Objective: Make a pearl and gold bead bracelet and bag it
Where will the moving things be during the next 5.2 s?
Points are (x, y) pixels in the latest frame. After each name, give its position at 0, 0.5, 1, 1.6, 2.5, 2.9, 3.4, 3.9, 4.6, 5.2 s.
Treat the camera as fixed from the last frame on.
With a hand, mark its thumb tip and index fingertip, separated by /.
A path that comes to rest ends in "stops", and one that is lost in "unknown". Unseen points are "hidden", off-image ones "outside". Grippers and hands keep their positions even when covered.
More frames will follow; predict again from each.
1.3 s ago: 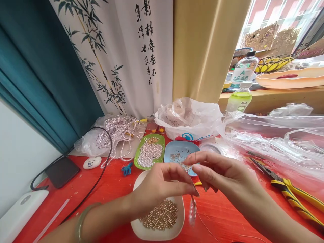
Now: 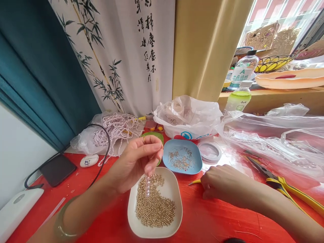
pearl and gold bead bracelet: (148, 184) (149, 179) (147, 170) (168, 182) stops
left hand: (163, 145)/(159, 152) (157, 136)/(155, 140) (156, 137)/(154, 138) (175, 156)/(173, 158) (155, 152)/(157, 151) (166, 150)/(166, 148) (175, 160)/(171, 157) (175, 161)/(174, 156) (175, 158)/(173, 159) (177, 161)/(178, 163)
right hand: (210, 188)/(216, 198) (189, 158)/(186, 161) (186, 156)/(185, 160) (188, 159)/(181, 158) (185, 155)/(185, 157) (179, 156)/(180, 157) (174, 164)/(184, 162) (174, 164)/(185, 163) (176, 164)/(175, 166) (180, 163)/(175, 160)

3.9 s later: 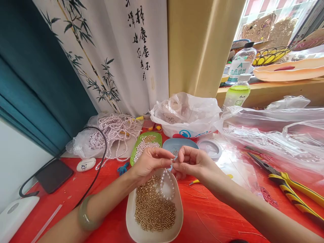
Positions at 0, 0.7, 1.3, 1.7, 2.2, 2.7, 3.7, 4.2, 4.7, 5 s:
pearl and gold bead bracelet: (167, 184) (166, 183) (165, 186) (166, 184) (164, 185) (157, 174) (161, 176) (170, 158) stops
left hand: (173, 161)/(172, 156) (173, 159)/(171, 159) (174, 162)/(176, 163) (173, 161)/(178, 160) (170, 168)/(170, 170) (169, 152)/(167, 153) (172, 160)/(177, 161) (169, 155)/(169, 157) (170, 158)/(170, 160) (170, 157)/(170, 160)
right hand: (172, 164)/(183, 163) (174, 164)/(172, 167) (177, 163)/(173, 161) (180, 160)/(176, 159) (180, 154)/(178, 156) (174, 162)/(171, 162) (174, 162)/(174, 169) (174, 161)/(179, 163) stops

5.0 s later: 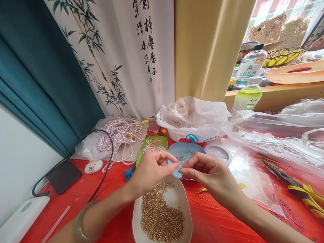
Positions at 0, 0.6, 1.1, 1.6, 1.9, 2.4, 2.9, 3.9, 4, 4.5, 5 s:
pearl and gold bead bracelet: (179, 167) (180, 166) (183, 163) (186, 172) (186, 172) (182, 165) (155, 182) (180, 162) (180, 162) (181, 164) (163, 191)
black and red needle-nose pliers: outside outside outside outside outside hidden hidden (203, 175) stops
left hand: (178, 164)/(178, 167) (179, 164)/(179, 165) (182, 166)/(188, 162) (185, 174)/(191, 167) (186, 174)/(189, 172) (182, 165)/(185, 162) (178, 157)/(180, 156) (179, 163)/(183, 159) stops
right hand: (182, 170)/(186, 173) (181, 169)/(185, 173) (185, 164)/(185, 158) (184, 163)/(191, 174) (187, 158)/(202, 179) outside unknown

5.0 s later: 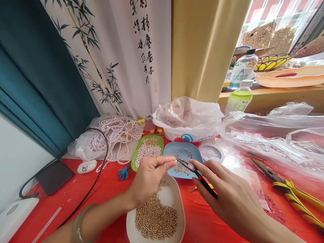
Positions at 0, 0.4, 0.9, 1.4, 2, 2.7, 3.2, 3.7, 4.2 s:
pearl and gold bead bracelet: (158, 189) (153, 189) (175, 160) (175, 161) (177, 160) (160, 187) (157, 194) (175, 162) (175, 162)
black and red needle-nose pliers: (198, 173) (194, 177) (195, 176) (196, 173) (201, 173) (201, 180) (199, 180) (199, 176) (199, 177)
left hand: (175, 162)/(179, 159) (176, 158)/(178, 155) (176, 160)/(178, 156) (176, 161)/(179, 160) (171, 160)/(179, 160) (177, 167)/(182, 166) (178, 166)/(180, 165) (171, 166)/(178, 159) (172, 168)/(178, 162)
right hand: (198, 178)/(191, 164) (198, 173)/(185, 185) (201, 171)/(192, 185) (200, 178)/(197, 188) (207, 182)/(199, 183) (206, 187)/(193, 176) (204, 186)/(194, 174) (205, 184)/(195, 172) (205, 186)/(195, 175)

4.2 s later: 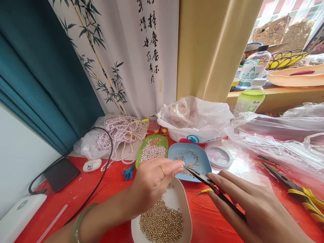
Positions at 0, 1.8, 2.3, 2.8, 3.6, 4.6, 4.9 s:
pearl and gold bead bracelet: (182, 165) (181, 168) (182, 176) (184, 169) (158, 195) (181, 172) (183, 172)
black and red needle-nose pliers: (209, 182) (207, 191) (204, 194) (209, 182) (210, 180) (206, 183) (206, 182)
left hand: (179, 171)/(186, 166) (180, 174)/(183, 169) (176, 174)/(184, 170) (188, 176)/(185, 166) (186, 169)/(185, 166) (182, 172)/(186, 173) (183, 173)/(187, 174)
right hand: (215, 192)/(203, 179) (208, 200)/(201, 202) (208, 200)/(198, 189) (213, 191)/(210, 178) (216, 187)/(212, 174) (228, 193)/(211, 180) (227, 192)/(211, 180)

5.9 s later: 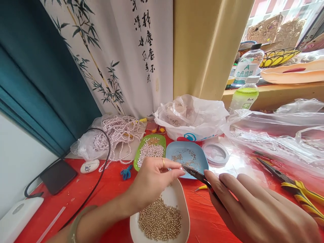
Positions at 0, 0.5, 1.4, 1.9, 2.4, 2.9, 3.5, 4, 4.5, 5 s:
pearl and gold bead bracelet: (181, 168) (181, 166) (182, 166) (181, 166) (180, 166) (182, 170) (161, 190) (181, 167) (180, 166) (179, 162)
black and red needle-nose pliers: (204, 180) (203, 179) (204, 180) (204, 182) (206, 181) (211, 181) (207, 177) (206, 180) (205, 177) (205, 175)
left hand: (184, 170)/(185, 170) (181, 168)/(185, 168) (181, 168)/(184, 168) (179, 169)/(184, 169) (178, 170)/(184, 168) (180, 171)/(187, 171) (180, 168)/(184, 167) (179, 168)/(186, 168) (177, 172)/(185, 168) (176, 167)/(181, 162)
right hand: (218, 189)/(208, 177) (222, 191)/(209, 180) (223, 193)/(208, 180) (220, 191)/(206, 180) (208, 188)/(197, 179) (212, 185)/(199, 178) (215, 184)/(203, 173) (211, 187)/(200, 182) unknown

